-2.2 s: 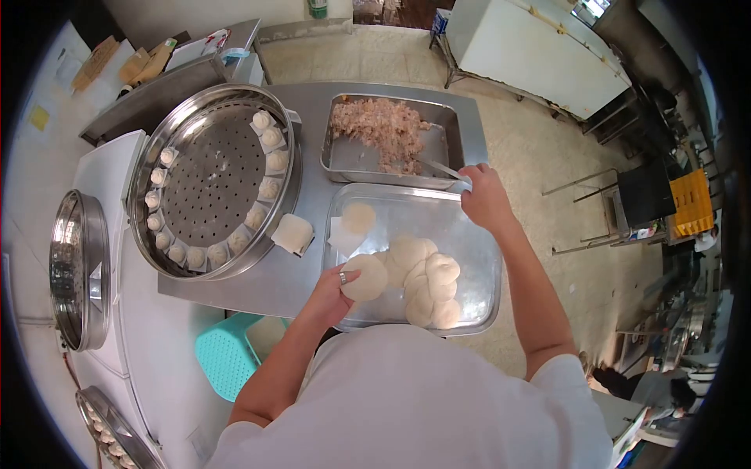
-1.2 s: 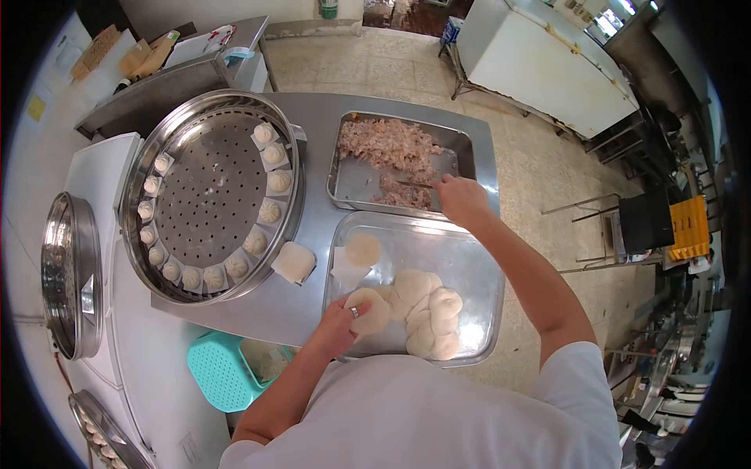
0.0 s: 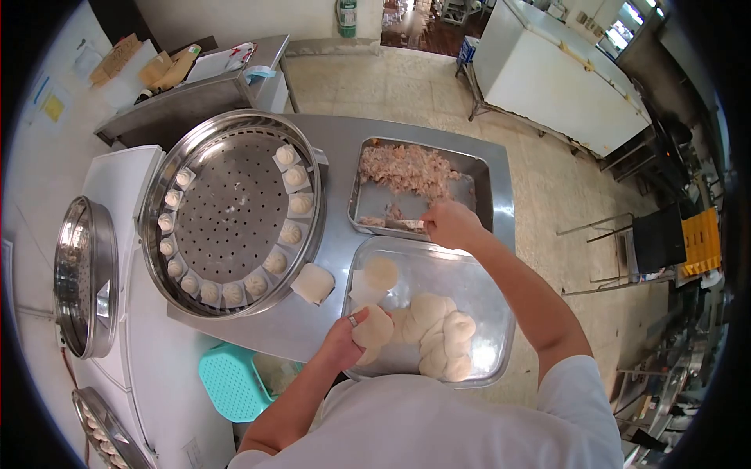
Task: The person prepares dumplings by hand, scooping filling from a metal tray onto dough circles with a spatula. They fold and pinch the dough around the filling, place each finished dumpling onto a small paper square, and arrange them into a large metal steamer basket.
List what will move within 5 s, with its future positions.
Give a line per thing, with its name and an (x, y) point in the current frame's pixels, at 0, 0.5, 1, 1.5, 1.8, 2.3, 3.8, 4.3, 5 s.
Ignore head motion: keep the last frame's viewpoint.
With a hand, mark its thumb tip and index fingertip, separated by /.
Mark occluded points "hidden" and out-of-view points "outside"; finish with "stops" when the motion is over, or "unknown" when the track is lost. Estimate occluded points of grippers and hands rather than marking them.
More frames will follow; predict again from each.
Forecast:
metal spatula: (408, 224) (425, 226) (431, 234) (429, 238) (446, 249) (434, 262) (438, 285) (460, 228) (412, 218)
dough wrapper / dumpling: (372, 327) (373, 269) (392, 221) (398, 227) (391, 226) (401, 235) (397, 267) (364, 286) (357, 278)
left hand: (363, 308)/(380, 309) (353, 251)/(373, 248) (369, 207)/(386, 200) (373, 216)/(390, 208) (366, 215)/(380, 208) (379, 209)/(410, 214) (374, 225)/(408, 246) (373, 285)/(373, 268) (362, 271)/(367, 268)
right hand: (431, 225)/(425, 224) (447, 236)/(439, 222) (465, 282)/(457, 256) (455, 278)/(449, 253) (457, 280)/(447, 270) (469, 304)/(459, 282) (478, 307)/(465, 295) (492, 252)/(480, 236) (442, 221)/(437, 221)

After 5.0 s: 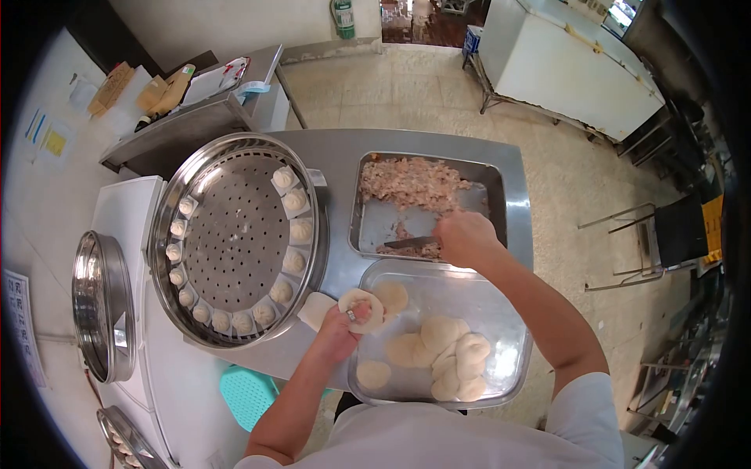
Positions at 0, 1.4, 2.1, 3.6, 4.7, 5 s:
metal spatula: (417, 243) (402, 244) (418, 240) (401, 275) (482, 240) (476, 240)
dough wrapper / dumpling: (360, 311) (353, 301) (352, 291) (364, 260) (371, 299) (384, 301)
left hand: (364, 305)/(370, 299) (343, 287)/(356, 283) (340, 275)/(358, 274) (337, 240)/(370, 240) (372, 292)/(379, 284) (385, 293)/(394, 286)
right hand: (449, 245)/(445, 244) (431, 248)/(427, 247) (449, 242)/(442, 235) (446, 306)/(427, 284) (511, 254)/(506, 249) (504, 251)/(499, 249)

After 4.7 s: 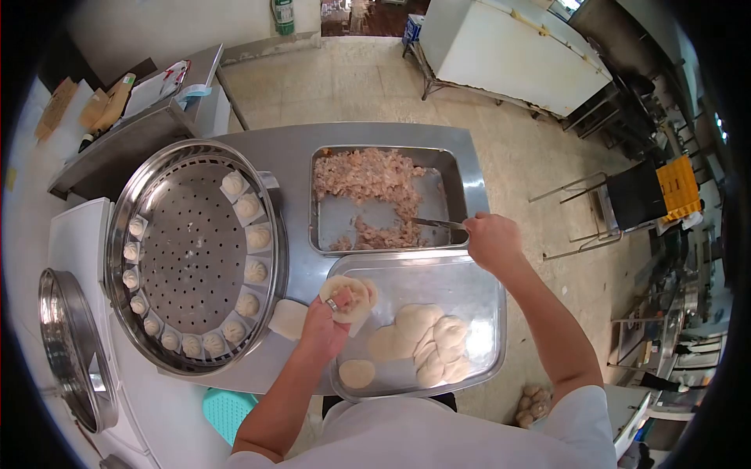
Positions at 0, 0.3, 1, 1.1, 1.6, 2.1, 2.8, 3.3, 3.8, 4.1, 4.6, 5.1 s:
metal spatula: (444, 224) (438, 225) (436, 241) (436, 241) (402, 265) (383, 280) (409, 236) (414, 244) stops
dough wrapper / dumpling: (344, 299) (357, 299) (354, 300) (353, 298) (356, 267) (349, 270) (342, 378) (359, 372) (443, 386) (456, 390) (443, 404) (408, 411)
left hand: (344, 292)/(349, 282) (357, 291)/(365, 282) (352, 291)/(362, 282) (349, 289)/(360, 282) (325, 248)/(357, 244) (322, 250)/(348, 246) (341, 376)/(346, 362) (365, 374)/(366, 358) (445, 385)/(445, 370) (459, 390)/(457, 375) (447, 403)/(449, 385) (417, 409)/(418, 390)
right hand: (477, 235)/(471, 231) (469, 232)/(464, 231) (463, 241)/(460, 239) (462, 242)/(460, 239) (440, 293)/(425, 277) (437, 323)/(417, 305) (419, 264)/(415, 254) (408, 395)/(407, 397) (460, 386)/(460, 394) (474, 389)/(473, 389) (466, 403)/(459, 396) (434, 410)/(433, 407)

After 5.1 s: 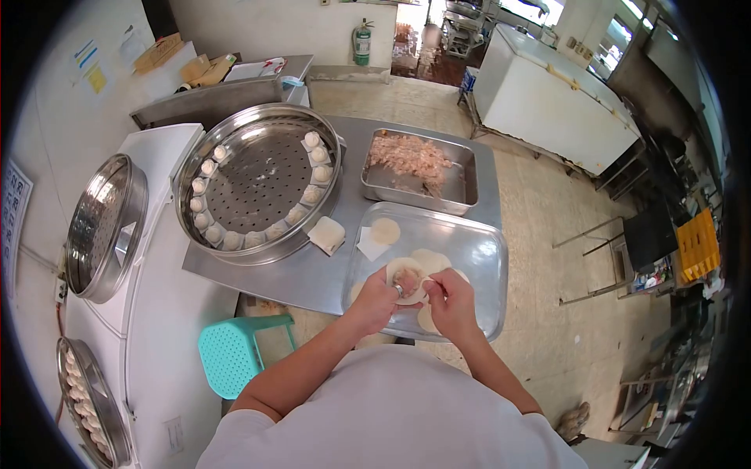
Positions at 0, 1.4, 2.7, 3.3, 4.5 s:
dough wrapper / dumpling: (406, 281) (406, 261) (406, 266) (394, 265) (396, 260)
left hand: (414, 278)/(417, 269) (415, 258)/(417, 259) (403, 257)/(410, 266) (383, 239)/(396, 251) (382, 227)/(403, 253)
right hand: (428, 282)/(428, 281) (423, 259)/(425, 257) (422, 274)/(424, 276) (406, 274)/(408, 268) (407, 264)/(408, 258)

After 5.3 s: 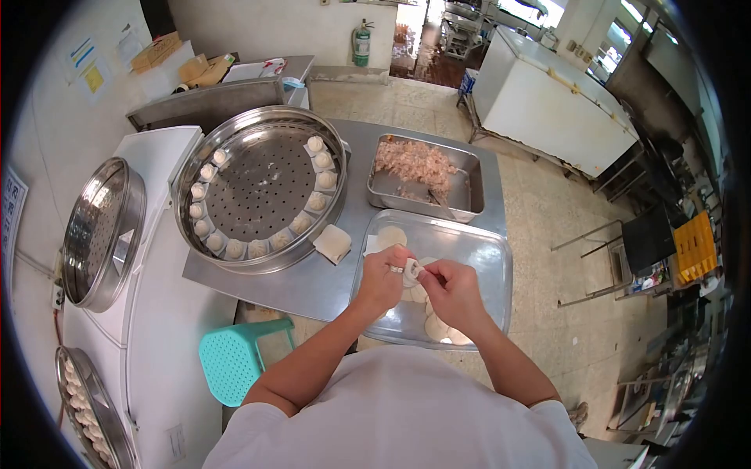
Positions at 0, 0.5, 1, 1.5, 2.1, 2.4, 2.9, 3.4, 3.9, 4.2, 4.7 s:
dough wrapper / dumpling: (410, 273) (409, 272) (409, 265) (402, 260) (399, 263) (401, 268) (402, 286) (404, 304) (406, 302) (407, 304) (414, 306)
left hand: (399, 247)/(415, 264) (390, 231)/(417, 262) (399, 222)/(419, 259) (382, 204)/(415, 252) (366, 227)/(409, 256) (367, 221)/(414, 258) (379, 235)/(415, 277) (384, 258)/(413, 296) (387, 266)/(411, 297) (382, 266)/(414, 298) (396, 262)/(420, 300)
right hand: (421, 276)/(423, 276) (425, 275)/(423, 271) (427, 265)/(426, 262) (423, 261)/(421, 259) (422, 274)/(421, 268) (419, 275)/(420, 272) (421, 286)/(414, 277) (419, 305)/(418, 301) (419, 302)/(416, 300) (420, 301)/(417, 295) (429, 301)/(425, 293)

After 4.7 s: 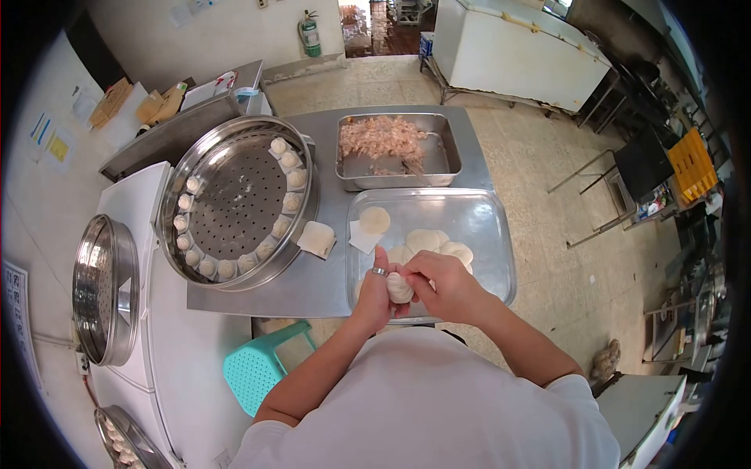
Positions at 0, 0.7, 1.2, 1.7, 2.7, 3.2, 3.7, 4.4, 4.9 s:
dough wrapper / dumpling: (399, 287) (403, 281) (401, 282) (391, 287) (341, 300) (369, 259) (389, 264) (406, 275) (423, 143)
left hand: (371, 245)/(406, 279) (375, 240)/(414, 273) (372, 241)/(408, 273) (356, 243)/(410, 256) (315, 254)/(363, 271) (343, 256)/(378, 264) (372, 256)/(372, 247) (395, 272)/(392, 266) (359, 268)/(365, 267)
right hand: (411, 279)/(405, 272) (411, 267)/(414, 268) (408, 277)/(409, 272) (393, 303)/(390, 271) (337, 313)/(330, 282) (360, 254)/(360, 245) (387, 253)/(376, 255) (407, 264)/(392, 262) (419, 140)/(416, 141)

